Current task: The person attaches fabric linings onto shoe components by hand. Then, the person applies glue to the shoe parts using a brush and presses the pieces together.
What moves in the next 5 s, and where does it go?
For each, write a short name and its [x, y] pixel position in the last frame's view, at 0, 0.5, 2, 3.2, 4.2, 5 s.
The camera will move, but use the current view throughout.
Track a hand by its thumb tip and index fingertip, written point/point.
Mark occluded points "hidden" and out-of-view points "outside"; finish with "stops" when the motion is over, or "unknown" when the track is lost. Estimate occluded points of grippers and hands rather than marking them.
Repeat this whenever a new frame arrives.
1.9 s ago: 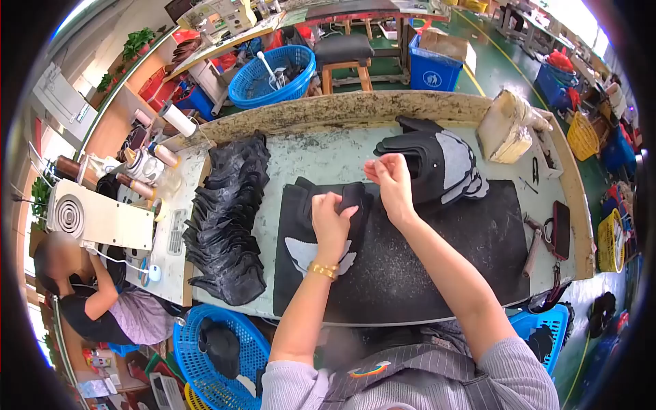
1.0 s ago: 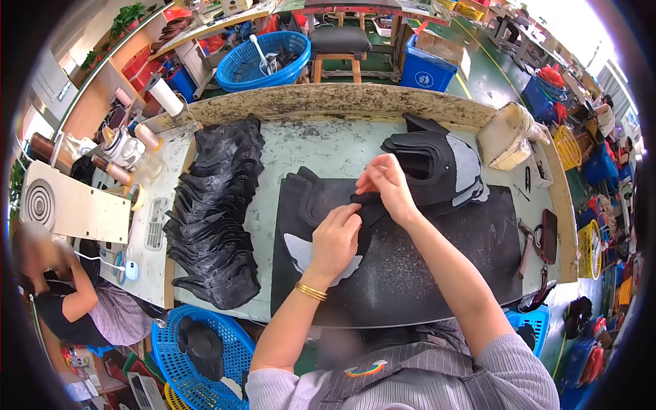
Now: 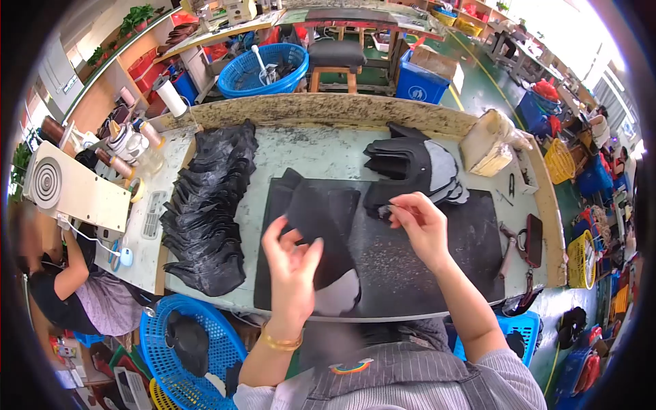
black shoe upper with grey toe lining: [326, 246] [352, 232] [352, 241] [347, 241] [352, 251] [421, 168]
small clear strip with metal studs: [385, 211] [384, 273] [371, 292] [372, 277] [384, 297] [352, 183]
left hand: [314, 241]/[288, 220] [353, 256]/[339, 249] [365, 286]/[363, 278] [366, 277]/[363, 273] [357, 269]/[352, 268] [343, 234]/[334, 221]
right hand: [396, 210]/[392, 204] [387, 273]/[387, 266] [380, 283]/[380, 280] [376, 279]/[379, 273] [397, 284]/[393, 279] [363, 179]/[362, 176]

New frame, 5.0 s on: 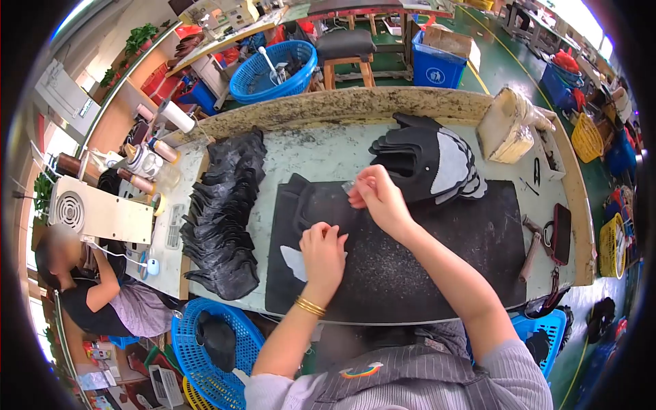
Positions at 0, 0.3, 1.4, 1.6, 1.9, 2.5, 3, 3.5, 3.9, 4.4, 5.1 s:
black shoe upper with grey toe lining: [320, 228] [322, 233] [325, 267] [279, 275] [280, 285] [169, 383] [338, 237] [344, 239] [346, 240] [338, 243] [335, 243]
small clear strip with metal studs: [348, 189] [339, 181] hidden hidden [289, 249] [330, 193] [375, 266] [363, 293] [360, 297] [353, 297] [349, 290]
left hand: [347, 239]/[336, 227] [338, 239]/[328, 228] [326, 287]/[316, 281] [272, 286]/[268, 267] [282, 304]/[282, 270] [130, 381]/[132, 386] [335, 248]/[330, 244] [347, 282]/[358, 260] [354, 308]/[356, 271] [353, 306]/[348, 275] [347, 292]/[346, 280]
right hand: [359, 183]/[359, 180] [341, 179]/[344, 170] [352, 184]/[357, 170] [331, 200]/[348, 186] [292, 289]/[306, 252] [329, 196]/[347, 179] [387, 267]/[387, 258] [374, 293]/[381, 283] [372, 297]/[378, 287] [367, 298]/[368, 289] [360, 293]/[361, 287]

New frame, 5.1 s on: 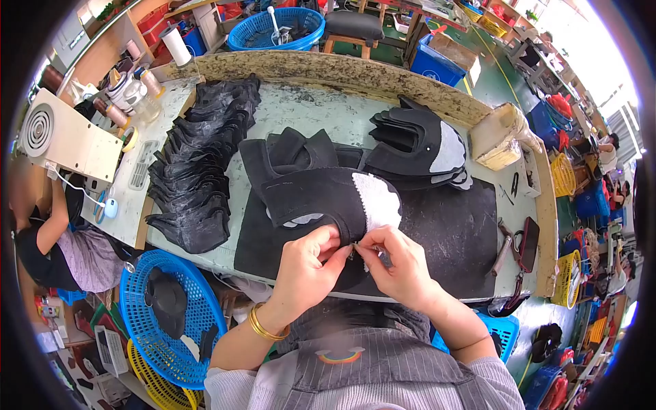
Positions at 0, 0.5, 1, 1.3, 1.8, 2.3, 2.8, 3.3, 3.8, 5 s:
black shoe upper with grey toe lining: [335, 198] [342, 201] [346, 208] [434, 114] [428, 146] stops
black shoe upper with grey toe lining: [296, 172] [296, 172] [296, 172] [296, 172] [322, 176] [280, 187] [336, 187] [348, 191] [340, 195] [333, 210]
small clear strip with metal studs: [352, 247] [353, 248] [377, 271] [447, 254] [373, 149] [361, 233] [350, 251] [358, 254] [354, 253] [352, 259]
left hand: [348, 249]/[348, 236] [350, 251]/[353, 237] [353, 235]/[353, 224] [442, 144]/[433, 131] [325, 181]/[309, 176] [284, 197]/[268, 174] [340, 221]/[339, 231] [359, 264]/[358, 223] [349, 253]/[350, 230] [339, 239]/[346, 235]
right hand: [363, 252]/[367, 244] [361, 259]/[362, 249] [391, 277]/[395, 272] [454, 258]/[463, 255] [384, 151]/[384, 150] [378, 228]/[381, 217] [369, 247]/[371, 241] [375, 251]/[378, 242] [368, 252]/[372, 245] [374, 266]/[367, 263]

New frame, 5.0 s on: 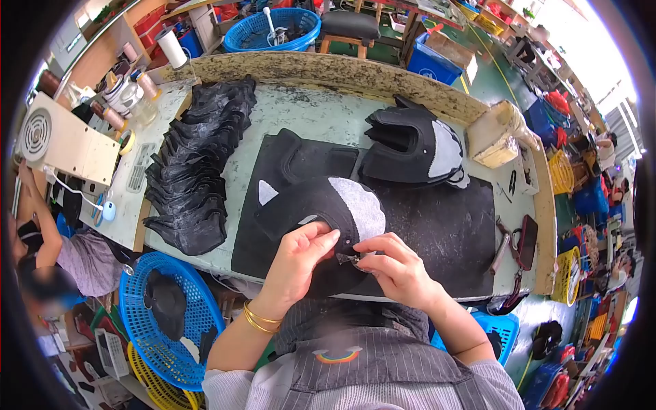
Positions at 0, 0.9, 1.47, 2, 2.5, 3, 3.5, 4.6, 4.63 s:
black shoe upper with grey toe lining: [328, 210] [420, 139] stops
black shoe upper with grey toe lining: [292, 174] [299, 181] [295, 185] [262, 205] [77, 342] [337, 240] [349, 209] [343, 214] [345, 213]
small clear strip with metal studs: [347, 259] [372, 159] hidden hidden hidden [386, 207] [363, 266] [370, 267] [370, 268]
left hand: [334, 240]/[341, 235] [327, 197]/[317, 184] [318, 177]/[312, 171] [251, 210]/[236, 208] unknown
right hand: [370, 266]/[363, 263] [386, 165]/[388, 158] [330, 145]/[337, 123] [323, 139]/[333, 118] [320, 158]/[327, 137] [403, 210]/[405, 203] [379, 266]/[383, 255] [384, 269]/[397, 265] [384, 270]/[396, 267]

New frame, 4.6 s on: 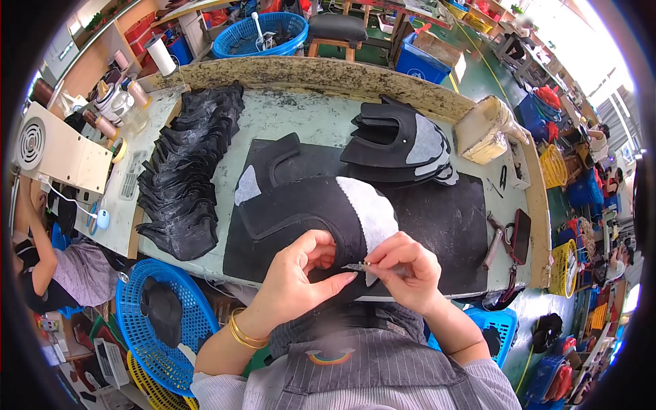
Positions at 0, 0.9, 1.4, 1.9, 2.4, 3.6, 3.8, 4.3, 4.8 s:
black shoe upper with grey toe lining: [330, 213] [328, 215] [338, 212] [330, 210] [389, 140] stops
black shoe upper with grey toe lining: [266, 176] [266, 176] [266, 176] [266, 176] [266, 176] [324, 204] stops
small clear strip with metal studs: [356, 266] [354, 267] [347, 265] [374, 271] [414, 227] [334, 270] [340, 267] [340, 265] [342, 259]
left hand: [353, 280]/[341, 246] [345, 275]/[338, 257] [342, 264]/[335, 250] [339, 240]/[334, 231] [322, 186]/[318, 175] [328, 226]/[324, 241] [332, 247]/[336, 233] [346, 274]/[337, 239] [337, 267]/[332, 243]
right hand: [370, 268]/[381, 264] [365, 269]/[373, 266] [357, 271]/[358, 268] [381, 275]/[393, 272] [424, 233]/[431, 226] [354, 270]/[359, 265] [359, 268]/[366, 262] [357, 266]/[365, 258] [354, 262]/[360, 256]

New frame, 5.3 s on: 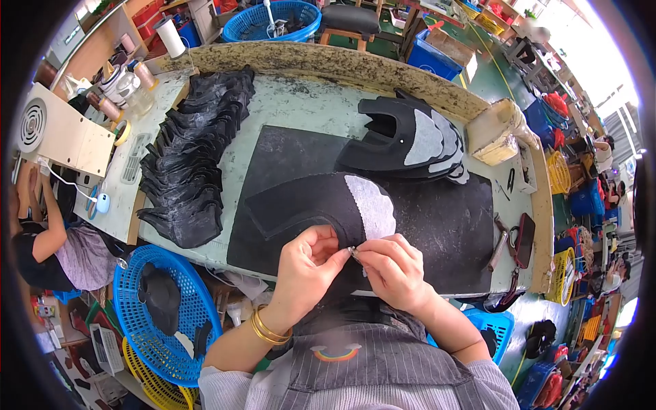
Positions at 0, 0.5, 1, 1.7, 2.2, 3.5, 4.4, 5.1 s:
black shoe upper with grey toe lining: [333, 205] [335, 211] [331, 222] [395, 215] [395, 215] [395, 215] [447, 101] [417, 123]
small clear strip with metal studs: [352, 250] [359, 257] [373, 263] [422, 284] hidden hidden hidden hidden
left hand: [349, 253]/[343, 237] [352, 262]/[348, 242] [311, 214]/[302, 199] [415, 283]/[416, 278] [523, 198]/[520, 199] [426, 250]/[427, 246] [449, 122]/[437, 116] [412, 142]/[385, 160]
right hand: [364, 262]/[363, 253] [375, 265]/[374, 258] [391, 271]/[393, 265] [428, 290]/[434, 288] [464, 311]/[462, 312] [449, 270]/[448, 262] [469, 307]/[465, 303] [452, 122]/[445, 128]

